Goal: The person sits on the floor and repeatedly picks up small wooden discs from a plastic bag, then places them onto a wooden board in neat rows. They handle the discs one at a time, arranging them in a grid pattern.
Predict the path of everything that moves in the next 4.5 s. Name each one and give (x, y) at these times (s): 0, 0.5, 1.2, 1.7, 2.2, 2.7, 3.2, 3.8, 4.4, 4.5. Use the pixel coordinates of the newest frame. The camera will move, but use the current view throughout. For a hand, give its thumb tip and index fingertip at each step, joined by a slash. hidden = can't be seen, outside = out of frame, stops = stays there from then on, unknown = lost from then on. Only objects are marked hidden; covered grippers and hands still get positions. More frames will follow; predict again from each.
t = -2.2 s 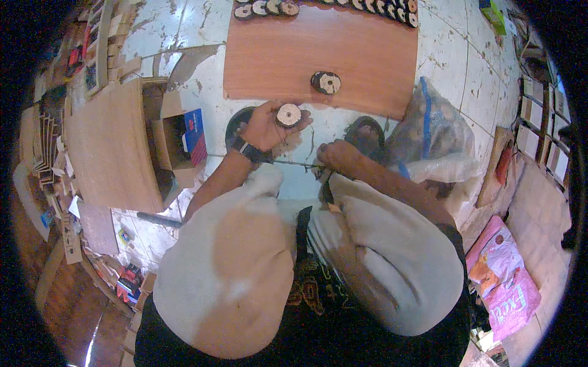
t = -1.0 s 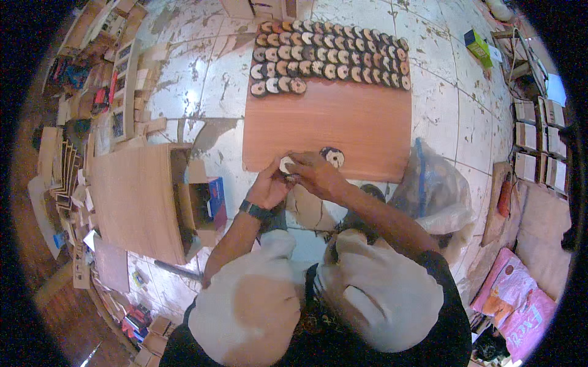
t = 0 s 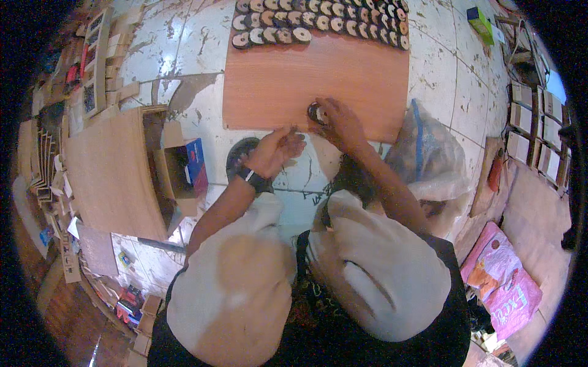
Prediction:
tan wooden disc with dark bark: (322, 114) (318, 110) (272, 132) (277, 137) (285, 139) (289, 126) (314, 41) stops
left hand: (286, 129)/(297, 130) (294, 119)/(305, 125) (254, 121)/(272, 118) (259, 130)/(277, 126) (270, 130)/(284, 127) (264, 123)/(276, 122) (267, 133)/(278, 134) (257, 128)/(272, 125) (267, 128)/(281, 127) (269, 127)/(280, 125)
right hand: (313, 130)/(320, 98) (310, 119)/(316, 94) (306, 193)/(303, 187) (312, 172)/(308, 164) (295, 142)/(294, 134) (296, 124)/(297, 114) (317, 44)/(322, 43) (311, 171)/(305, 163) (297, 137)/(295, 130) (291, 137)/(291, 129)

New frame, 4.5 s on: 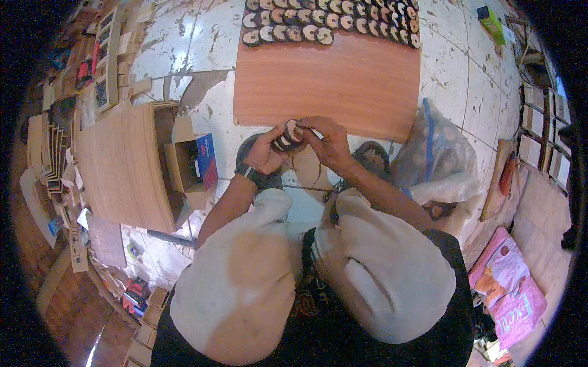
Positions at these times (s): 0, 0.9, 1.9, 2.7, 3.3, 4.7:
reddish wooden disc with dark bark: (294, 130) (345, 42) (341, 39) stops
whitish wooden disc with dark marks: hidden (289, 136) (291, 136) (291, 133) (305, 132) (357, 42)
left hand: (279, 123)/(291, 122) (277, 122)/(295, 124) (281, 125)/(296, 126) (281, 122)/(298, 122) (291, 124)/(302, 126) (287, 114)/(306, 121)
right hand: (301, 133)/(301, 125) (336, 50)/(350, 37) (322, 200)/(318, 194) (321, 149)/(321, 141) (310, 128)/(309, 123) (345, 51)/(356, 37)

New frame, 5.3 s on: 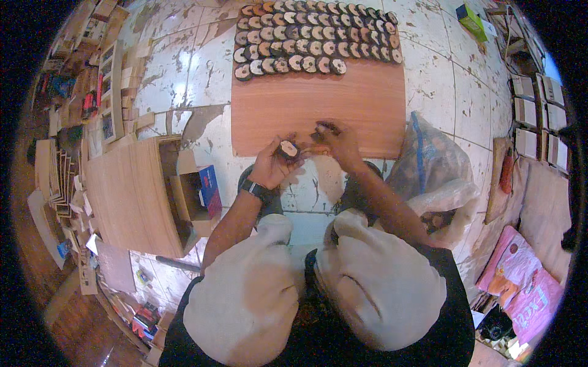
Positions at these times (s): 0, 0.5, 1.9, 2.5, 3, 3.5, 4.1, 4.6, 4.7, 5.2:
pale wooden disc with dark bark: (288, 150) (290, 150) (350, 65) stops
stack of bark-edged wooden discs: hidden hidden hidden hidden (415, 227) (394, 222) (391, 230) (353, 148) (324, 139) (301, 155)
left hand: (278, 137)/(296, 135) (277, 139)/(293, 133) (286, 155)/(297, 156) (281, 160)/(289, 159) (282, 159)/(289, 159) (285, 158)/(291, 158) (288, 161)/(295, 161) (328, 138)/(349, 142) (307, 128)/(327, 126) (284, 148)/(304, 143)
right hand: (321, 128)/(317, 125) (295, 151)/(294, 143) (424, 208)/(433, 204) (399, 233)/(413, 221) (416, 226)/(422, 224) (393, 219)/(393, 214) (388, 231)/(398, 223) (343, 165)/(371, 130) (317, 164)/(331, 124) (307, 169)/(306, 135)

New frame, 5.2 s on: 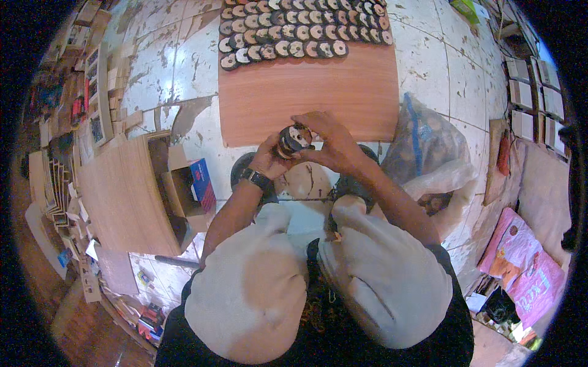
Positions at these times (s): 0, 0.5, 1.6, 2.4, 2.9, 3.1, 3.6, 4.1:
stack of bark-edged wooden discs: (293, 141) (295, 146) (302, 152) (324, 135) (322, 134) (311, 143) (293, 149) (285, 136)
left hand: (275, 135)/(295, 130) (281, 136)/(301, 131) (290, 136)/(304, 136) (286, 136)/(308, 137) (292, 133)/(304, 137) (298, 129)/(309, 137) (292, 134)/(300, 132) (277, 130)/(281, 120)
right hand: (300, 156)/(296, 120) (306, 154)/(304, 126) (307, 162)/(307, 138) (312, 152)/(319, 127) (316, 148)/(321, 122) (311, 155)/(309, 129) (293, 152)/(296, 117) (313, 172)/(310, 165)

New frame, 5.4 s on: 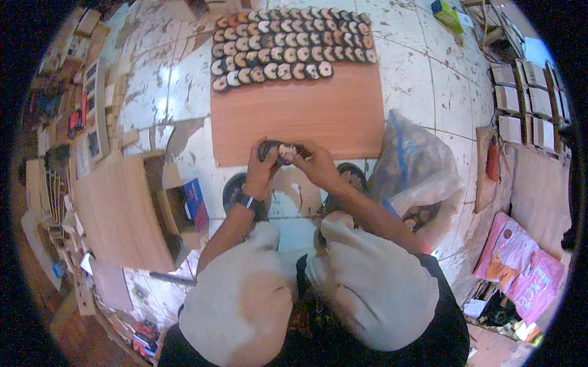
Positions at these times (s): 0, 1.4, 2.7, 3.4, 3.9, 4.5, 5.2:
stack of bark-edged wooden discs: (268, 152) (260, 167) (279, 176) (279, 176) (273, 178) (260, 172) (272, 169)
pinkish wooden disc with dark bark: (287, 153) (335, 70) stops
pale wooden disc with dark bark: hidden hidden (285, 155) (294, 156) (348, 70) stops
pinkish wooden disc with dark bark: hidden hidden hidden hidden (273, 181) (258, 175) (272, 169)
left hand: (273, 149)/(267, 138) (248, 155)/(261, 149) (276, 157)/(288, 155) (282, 157)/(288, 157) (266, 168)/(276, 166) (245, 160)/(262, 147) (257, 160)/(270, 153)
right hand: (288, 156)/(291, 146) (316, 203)/(309, 194) (297, 159)/(295, 151) (294, 161)/(294, 147) (349, 73)/(345, 73) (315, 196)/(307, 190) (307, 186)/(304, 180)

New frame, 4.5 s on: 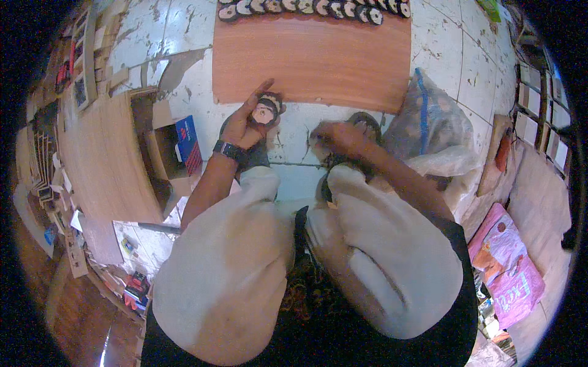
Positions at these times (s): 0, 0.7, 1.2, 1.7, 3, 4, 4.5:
stack of bark-edged wooden discs: (266, 110) (279, 108) (284, 109) (279, 105) (284, 107) stops
pinkish wooden disc with dark bark: (264, 113) (280, 108) (287, 105) (315, 77) (386, 19) stops
left hand: (250, 96)/(270, 83) (263, 96)/(278, 90) (274, 94)/(288, 95) (265, 91)/(280, 92) (266, 97)/(284, 91) (265, 97)/(286, 95) (271, 98)/(288, 96)
right hand: (323, 144)/(315, 136) (317, 131)/(314, 124) (297, 111)/(297, 102) (316, 93)/(321, 75) (321, 165)/(319, 160) (325, 138)/(321, 128) (314, 99)/(313, 94)

